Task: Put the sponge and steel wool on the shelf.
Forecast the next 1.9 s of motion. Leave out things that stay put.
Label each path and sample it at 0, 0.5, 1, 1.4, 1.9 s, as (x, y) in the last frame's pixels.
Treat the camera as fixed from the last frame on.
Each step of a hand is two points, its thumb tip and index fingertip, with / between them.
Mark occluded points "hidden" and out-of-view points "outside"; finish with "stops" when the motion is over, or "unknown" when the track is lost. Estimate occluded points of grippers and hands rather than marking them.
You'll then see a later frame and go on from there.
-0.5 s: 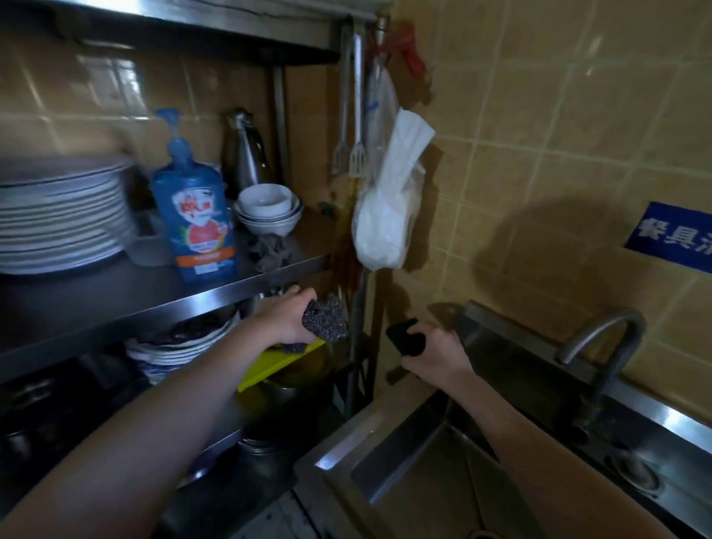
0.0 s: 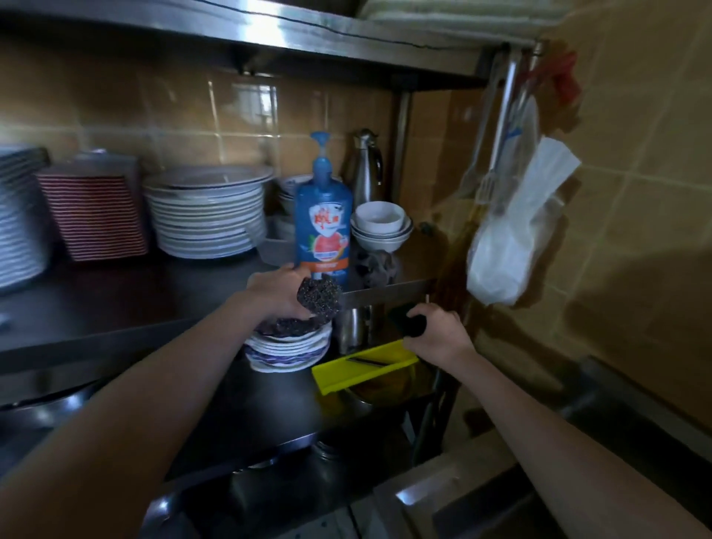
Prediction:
steel wool scrubber: (318, 298) (205, 279) (183, 283) (190, 285) (197, 286)
dark sponge: (407, 320) (299, 292) (261, 279) stops
left hand: (315, 315)/(311, 273) (200, 301)/(193, 266) (175, 303)/(174, 274) (181, 302)/(181, 276) (191, 303)/(191, 273)
right hand: (404, 340)/(406, 314) (297, 311)/(300, 289) (261, 296)/(264, 275) (258, 290)/(263, 272) (252, 286)/(264, 276)

